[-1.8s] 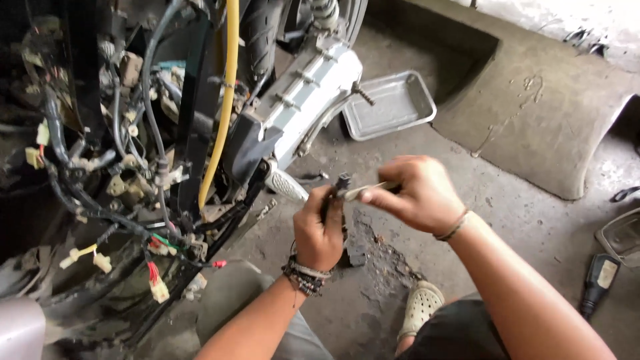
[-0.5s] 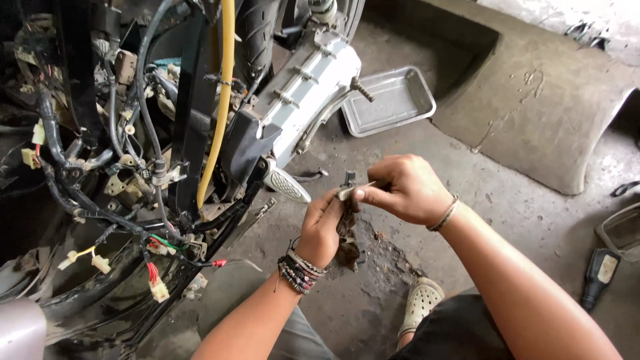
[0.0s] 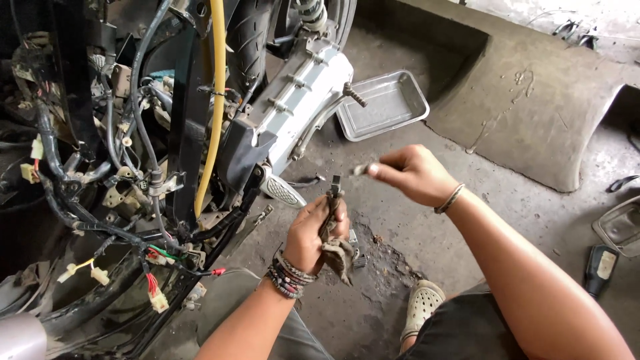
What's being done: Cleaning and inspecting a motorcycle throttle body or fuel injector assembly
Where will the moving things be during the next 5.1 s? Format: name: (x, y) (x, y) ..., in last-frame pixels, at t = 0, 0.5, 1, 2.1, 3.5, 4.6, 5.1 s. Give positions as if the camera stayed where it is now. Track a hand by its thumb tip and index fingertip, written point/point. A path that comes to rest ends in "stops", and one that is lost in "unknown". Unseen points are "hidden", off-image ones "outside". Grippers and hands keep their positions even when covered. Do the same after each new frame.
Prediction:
small cleaning toothbrush: (372, 168) (354, 190) (368, 165) (402, 167) (389, 178) hidden (425, 220)
dirty brown rag: (337, 250) (338, 258) (348, 239) (380, 237) (353, 202) (461, 182) (384, 233)
metal and black assembly with cable: (348, 250) (351, 250) (343, 260) (369, 256) (342, 227) (335, 206) (343, 217)
left hand: (325, 197)/(340, 218) (323, 205)/(334, 226) (336, 193)/(352, 207) (361, 198)/(375, 185) (341, 175)/(340, 168) (370, 204)/(366, 189) (302, 210)/(297, 209)
right hand: (368, 171)/(400, 188) (348, 192)/(372, 209) (366, 166)/(398, 175) (410, 171)/(422, 171) (393, 179)/(386, 192) (517, 121)/(526, 117) (415, 217)/(413, 224)

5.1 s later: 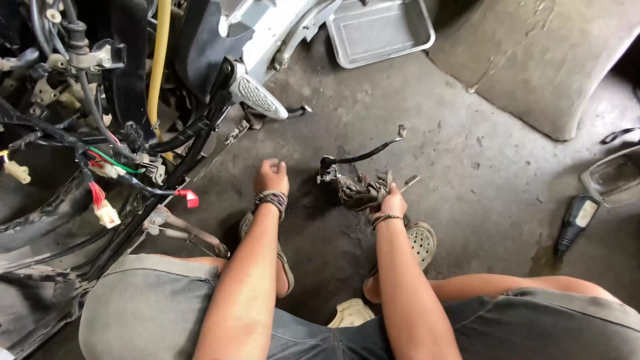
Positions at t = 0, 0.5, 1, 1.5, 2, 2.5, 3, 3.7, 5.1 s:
small cleaning toothbrush: (406, 186) (398, 178) (357, 192) (361, 191) (363, 166) (379, 158) (362, 164) (330, 202) (329, 195)
dirty brown rag: (364, 192) (358, 185) (368, 169) stops
metal and black assembly with cable: (328, 170) (328, 170) (328, 170) (332, 178) (335, 178) (345, 162) (332, 179) (321, 201) (319, 202)
left hand: (282, 163)/(277, 163) (319, 197)/(310, 186) (313, 182)/(308, 157) (327, 181)/(319, 170) (336, 177)/(326, 175) (339, 156)/(332, 151) (327, 149)/(338, 156) (322, 170)/(325, 182) (305, 158)/(324, 186)
right hand: (396, 182)/(394, 191) (394, 186)/(389, 187) (349, 200)/(349, 201) (352, 200)/(350, 201) (353, 178)/(352, 181) (346, 177)/(364, 161) (368, 161)/(360, 185) (331, 202)/(341, 215) (332, 197)/(343, 198)

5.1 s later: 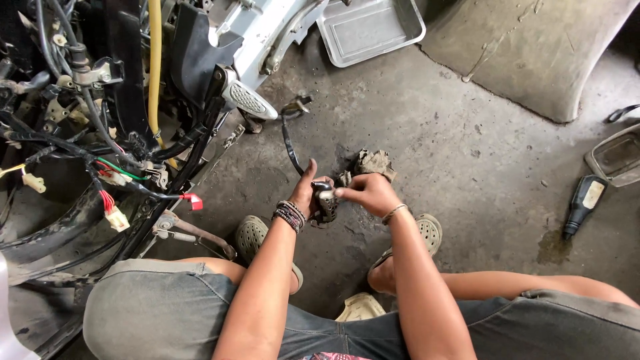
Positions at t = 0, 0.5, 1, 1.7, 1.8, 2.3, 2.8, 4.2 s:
small cleaning toothbrush: (334, 194) (351, 192) (345, 185) (339, 201) (336, 203) (345, 200) (328, 196) (328, 206)
left hand: (309, 158)/(329, 185) (281, 154)/(320, 182) (291, 158)/(326, 187) (272, 159)/(311, 179) (275, 157)/(315, 179) (273, 157)/(314, 182) (280, 158)/(316, 187) (281, 150)/(312, 176)
right hand: (337, 196)/(349, 196) (356, 193)/(376, 195) (348, 187)/(360, 191) (343, 203)/(356, 209) (336, 205)/(347, 209) (349, 202)/(364, 208) (330, 198)/(342, 197) (328, 208)/(342, 205)

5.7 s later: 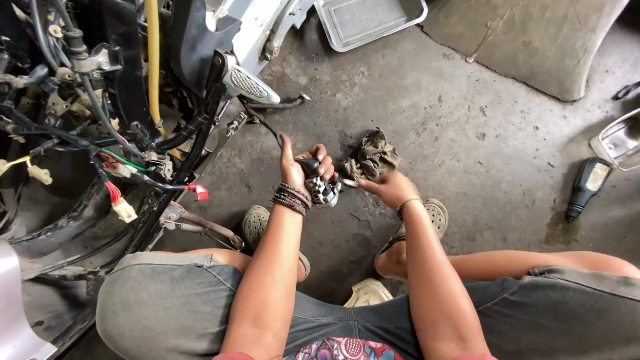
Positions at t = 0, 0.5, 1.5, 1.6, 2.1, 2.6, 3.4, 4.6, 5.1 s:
small cleaning toothbrush: (356, 184) (367, 165) (373, 168) (366, 173) (344, 192) (351, 172) (406, 141) (373, 146) (344, 159)
metal and black assembly with cable: (321, 186) (330, 178) (339, 206) (339, 207) (336, 218) (328, 227) stops
left hand: (276, 133)/(316, 160) (318, 145)/(322, 151) (344, 156)/(346, 189) (336, 156)/(343, 181) (340, 160)/(334, 174) (343, 182)/(348, 195) (340, 177)/(341, 214) (342, 159)/(348, 175) (337, 160)/(341, 175)
right hand: (359, 185)/(376, 196) (371, 169)/(382, 175) (377, 173)/(389, 173) (370, 177)/(378, 177) (351, 194)/(359, 192) (353, 176)/(359, 179) (388, 144)/(391, 151) (377, 149)/(361, 161) (350, 163)/(354, 174)

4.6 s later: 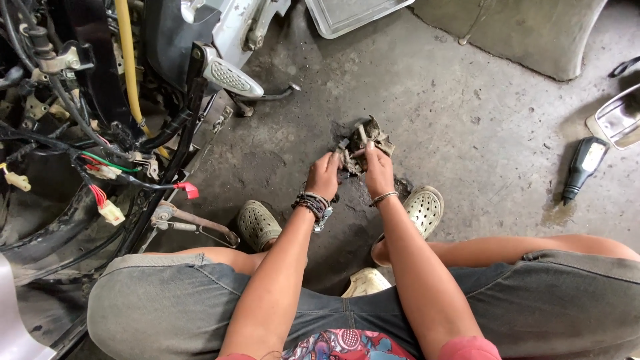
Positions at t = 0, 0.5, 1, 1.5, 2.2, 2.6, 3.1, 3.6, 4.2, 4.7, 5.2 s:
small cleaning toothbrush: (364, 139) (336, 153) (338, 158) (337, 158) (345, 150) (359, 145) (350, 150) (372, 140) (369, 141) (368, 159) (373, 166)
metal and black assembly with cable: (322, 217) (319, 221) (318, 218) (319, 218) (318, 215) (317, 217) (316, 219) (311, 214) (304, 207) stops
left hand: (334, 153)/(340, 169) (329, 155)/(334, 169) (315, 155)/(311, 170) (316, 159)/(311, 172) (319, 154)/(313, 171) (330, 151)/(338, 163) (338, 158)/(342, 161) (331, 155)/(329, 162) (340, 168)/(331, 172) (285, 155)/(268, 149) (334, 199)/(315, 172)
right hand: (369, 142)/(354, 154) (342, 157)/(347, 168) (342, 162)/(346, 174) (340, 161)/(344, 177) (348, 151)/(350, 168) (360, 148)/(365, 164) (354, 151)/(356, 169) (376, 147)/(386, 164) (370, 144)/(384, 165) (354, 179)/(368, 174) (373, 179)/(379, 173)

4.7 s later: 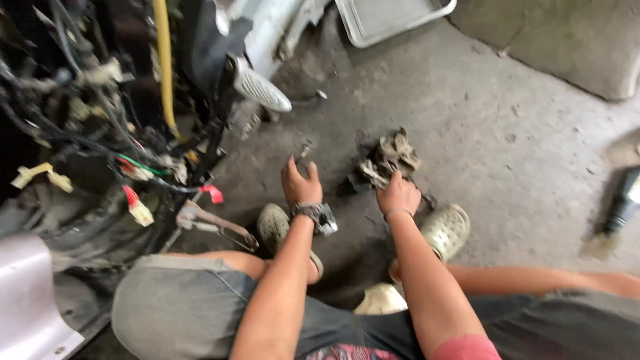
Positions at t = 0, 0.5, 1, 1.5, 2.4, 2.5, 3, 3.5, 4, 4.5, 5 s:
small cleaning toothbrush: (394, 170) (399, 176) (446, 184) (386, 172) (369, 180) (370, 180) (368, 182) (365, 183) (366, 163) (400, 134) (417, 135)
dirty brown rag: (390, 158) (397, 162) (416, 167) (424, 162) stops
black finned regulator block: (358, 182) (358, 182) (368, 193) (354, 176) (346, 192) (346, 192) (346, 190) (349, 186) (351, 168) (362, 162) (382, 163)
left hand: (312, 163)/(295, 156) (357, 208)/(339, 180) (360, 210)/(354, 190) (361, 189)/(340, 173) (355, 197)/(334, 184) (352, 196)/(335, 182) (357, 196)/(339, 180) (356, 191)/(340, 176) (360, 171)/(340, 150) (362, 170)/(356, 139) (373, 170)/(373, 130)
right hand: (378, 189)/(394, 185) (398, 190)/(405, 184) (428, 185)/(435, 194) (394, 175)/(394, 181) (377, 185)/(383, 185) (378, 186)/(384, 188) (375, 189)/(383, 190) (371, 189)/(376, 188) (375, 170)/(381, 167) (401, 146)/(398, 147) (400, 147)/(399, 151)

